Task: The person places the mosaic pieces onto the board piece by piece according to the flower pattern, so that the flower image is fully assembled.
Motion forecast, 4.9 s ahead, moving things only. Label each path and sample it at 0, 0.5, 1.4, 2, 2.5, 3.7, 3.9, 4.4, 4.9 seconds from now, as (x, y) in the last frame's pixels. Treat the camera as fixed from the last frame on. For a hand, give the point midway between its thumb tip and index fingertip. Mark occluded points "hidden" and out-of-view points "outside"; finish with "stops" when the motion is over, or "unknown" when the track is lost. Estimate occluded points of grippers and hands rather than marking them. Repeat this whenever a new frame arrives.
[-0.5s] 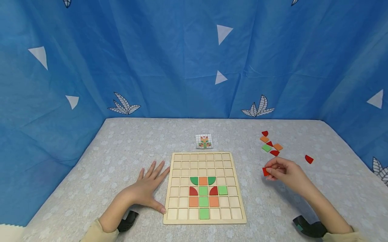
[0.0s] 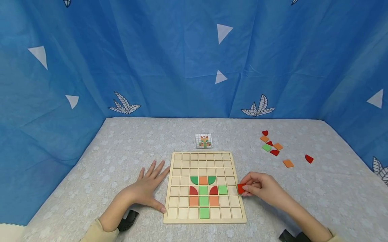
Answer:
red quarter-circle tile: (241, 189) (232, 194) (227, 200) (224, 200) stops
right hand: (244, 189) (234, 195) (229, 201) (228, 202) (227, 200) (228, 200) (236, 188) (278, 161) (288, 163)

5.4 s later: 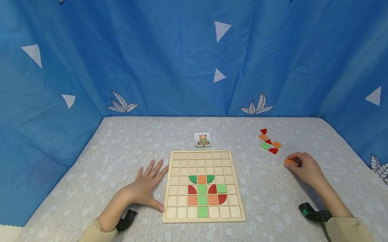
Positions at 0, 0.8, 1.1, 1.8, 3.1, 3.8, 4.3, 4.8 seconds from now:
orange square tile: (289, 162) (289, 161) (284, 163) (252, 156) (204, 169) stops
right hand: (290, 164) (289, 162) (286, 161) (255, 155) (203, 166) (200, 169) (201, 167) (227, 156)

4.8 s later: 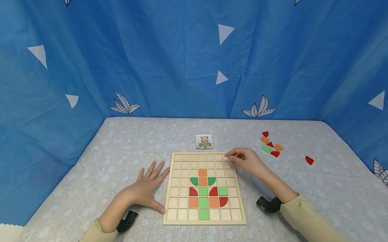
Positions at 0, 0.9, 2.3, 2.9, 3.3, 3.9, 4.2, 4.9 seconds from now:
orange square tile: (279, 147) hidden (280, 148) (280, 148) (273, 143) (248, 147) (229, 157) (214, 173)
right hand: (228, 158) (280, 142) (282, 147) (284, 145) (278, 142) (249, 145) (231, 156) (213, 171)

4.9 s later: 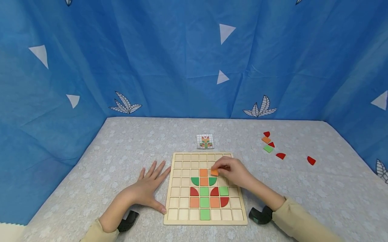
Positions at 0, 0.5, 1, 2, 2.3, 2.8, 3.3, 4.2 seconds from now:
right hand: (214, 171) (212, 172) (212, 172) (221, 164) (246, 144) (270, 137) stops

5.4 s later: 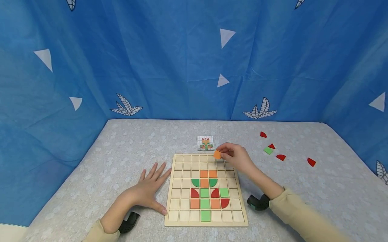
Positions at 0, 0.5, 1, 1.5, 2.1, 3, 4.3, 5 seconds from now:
orange square tile: (217, 155) (202, 167) (197, 171) (196, 173) stops
right hand: (219, 154) (202, 165) (197, 170) (195, 172) (195, 173) (195, 173) (272, 146) (317, 158)

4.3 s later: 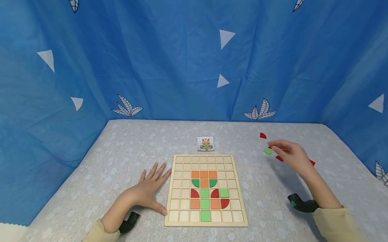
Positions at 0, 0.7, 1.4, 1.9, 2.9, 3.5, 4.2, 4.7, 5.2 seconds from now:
red quarter-circle tile: (313, 162) (313, 162) (310, 160) (310, 161) (297, 157) (278, 155) (239, 163) (212, 177) (193, 192)
right hand: (272, 146) (316, 159) (315, 164) (313, 165) (298, 157) (280, 153) (238, 162) (212, 177) (194, 192)

